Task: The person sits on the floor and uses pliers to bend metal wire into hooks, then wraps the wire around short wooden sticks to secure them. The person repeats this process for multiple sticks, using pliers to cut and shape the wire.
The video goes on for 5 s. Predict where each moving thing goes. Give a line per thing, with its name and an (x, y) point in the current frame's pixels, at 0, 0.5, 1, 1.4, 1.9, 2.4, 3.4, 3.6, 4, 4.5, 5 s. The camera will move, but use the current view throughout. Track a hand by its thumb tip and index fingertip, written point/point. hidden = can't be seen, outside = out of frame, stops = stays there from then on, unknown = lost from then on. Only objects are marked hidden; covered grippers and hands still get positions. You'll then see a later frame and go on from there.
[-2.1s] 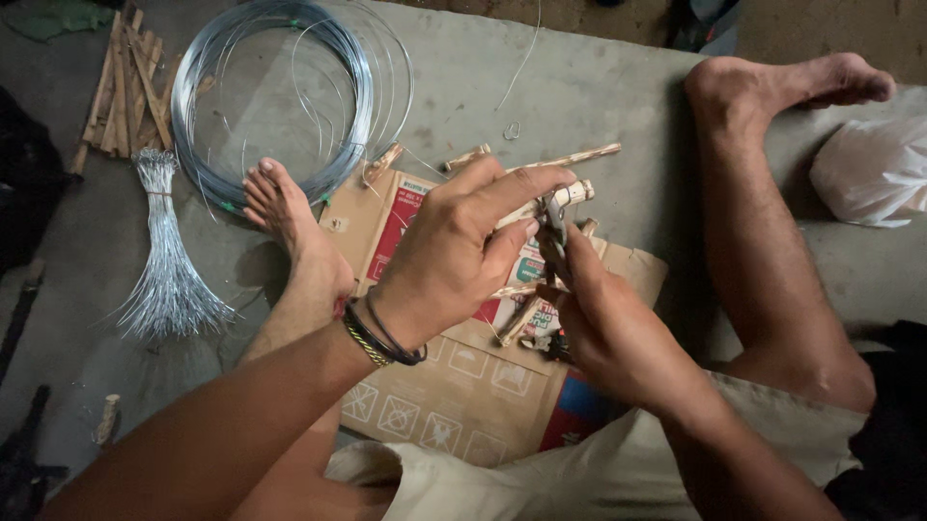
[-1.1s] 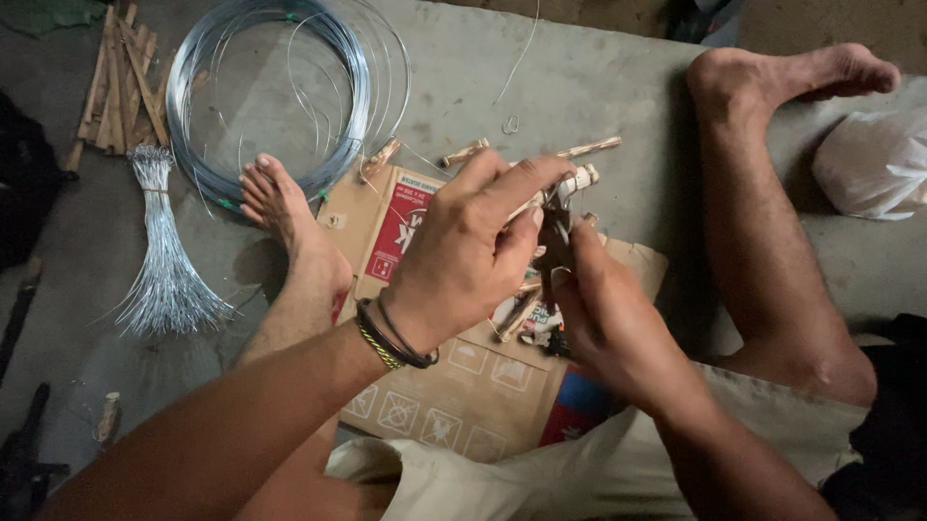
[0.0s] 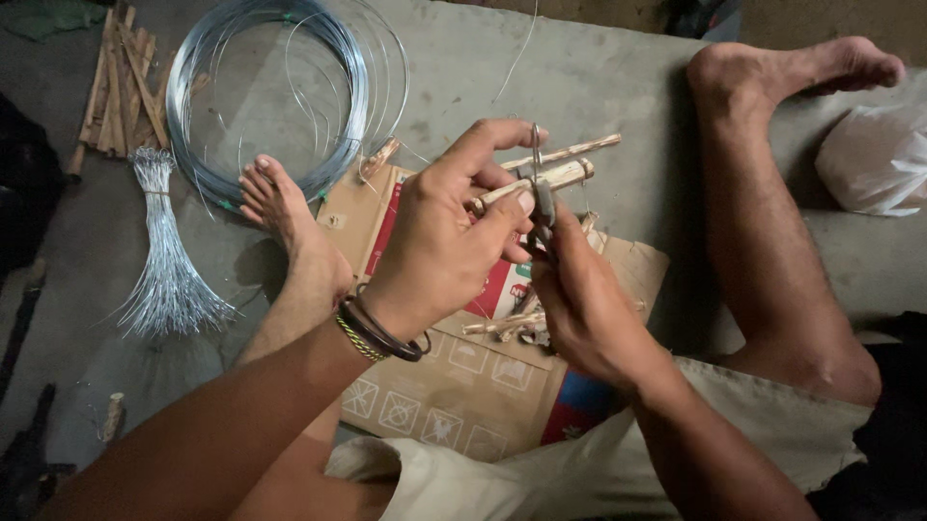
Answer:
dark metal pliers: (543, 217) (552, 226) (558, 228) (560, 232) (557, 232) (567, 229) (568, 233) (565, 243) (546, 236) (535, 242) (546, 249)
short wire-wrapped wooden stick: (533, 185) (539, 197) (547, 200) (551, 202) (547, 196) (558, 194) (573, 193) (586, 185) (565, 178) (557, 185) (575, 194)
bent piece of metal wire: (536, 155) (543, 164) (553, 175) (550, 170) (557, 180) (571, 208) (576, 225) (573, 228) (554, 200) (545, 209) hidden
left hand: (525, 196)/(539, 135) (536, 208)/(548, 147) (542, 211)/(540, 158) (545, 213)/(543, 164) (531, 216)/(556, 165) (529, 221)/(550, 166) (542, 220)/(558, 186) (536, 227)/(581, 183) (540, 195)/(545, 185) (547, 185)/(545, 173) (562, 198)/(572, 178)
right hand: (544, 269)/(537, 200) (545, 268)/(541, 212) (532, 264)/(549, 213) (542, 262)/(549, 212) (537, 266)/(537, 215) (552, 280)/(547, 232) (552, 267)/(566, 250) (552, 269)/(568, 246) (541, 276)/(545, 227) (535, 276)/(534, 248) (533, 277)/(536, 248)

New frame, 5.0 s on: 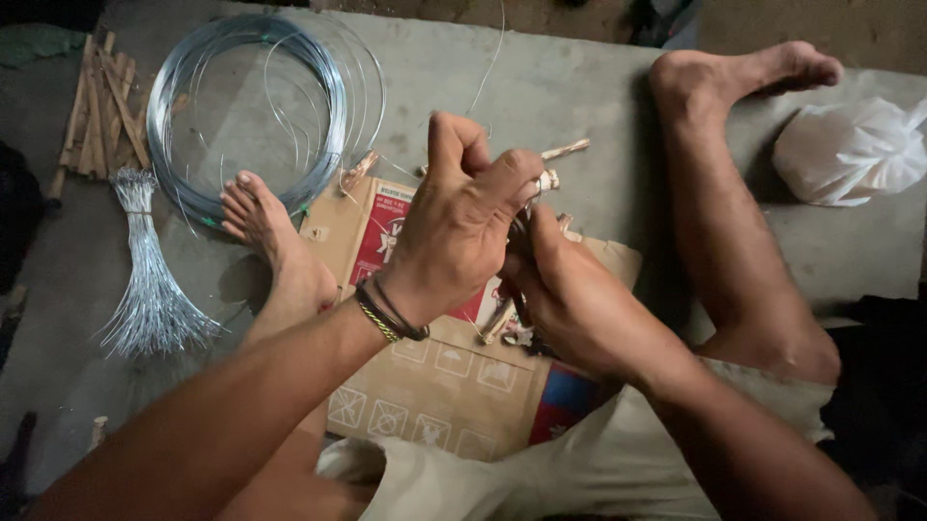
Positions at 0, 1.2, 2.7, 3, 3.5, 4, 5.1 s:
dark metal pliers: (520, 239) (633, 370) (811, 304) (791, 293) (583, 316) (570, 293) (580, 296)
short wire-wrapped wooden stick: (539, 184) (512, 280) (576, 256) (569, 249) (570, 238) (567, 248) (574, 251)
long thick wooden stick: hidden hidden (639, 91) (571, 121) (510, 98) stops
bent piece of metal wire: hidden (505, 279) (577, 256) (570, 249) (566, 239) (566, 254) (574, 260)
left hand: (528, 188)/(535, 168) (466, 269)/(469, 264) (548, 266)/(544, 247) (542, 261)/(536, 246) (547, 264)/(539, 258) (550, 272)/(540, 271) (557, 275)/(546, 278)
right hand: (508, 266)/(511, 239) (602, 440)/(607, 337) (738, 275)/(743, 251) (698, 253)/(700, 229) (575, 327)/(567, 306) (554, 305)/(556, 286) (565, 306)/(570, 283)

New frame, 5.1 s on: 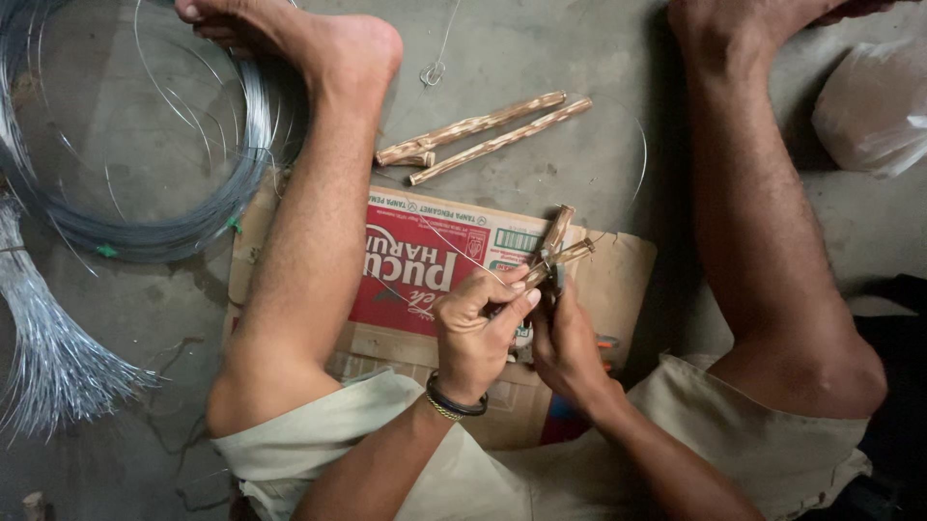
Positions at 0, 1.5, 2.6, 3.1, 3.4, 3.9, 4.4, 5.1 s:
long thick wooden stick: (471, 127) (471, 127) (471, 127) (471, 127) (471, 127) (471, 127) (471, 127) (504, 94)
right hand: (535, 305)/(540, 278) (542, 317)/(548, 302) (545, 324)/(548, 304) (546, 325)/(556, 310) (544, 327)/(548, 306) (545, 318)/(547, 304) (547, 318)/(552, 303) (544, 319)/(554, 287)

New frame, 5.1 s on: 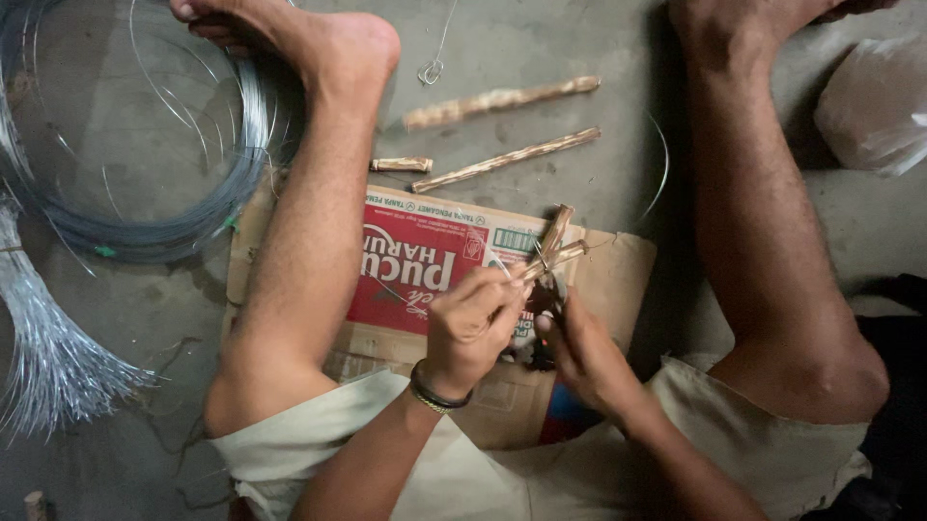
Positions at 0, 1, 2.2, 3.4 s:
long thick wooden stick: (501, 100) (488, 122) stops
left hand: (521, 290)/(518, 288) (508, 293)/(496, 279) (522, 309)/(522, 308) (521, 307)/(520, 304)
right hand: (541, 322)/(551, 290) (526, 324)/(526, 289) (536, 322)/(541, 301) (537, 320)/(544, 304)

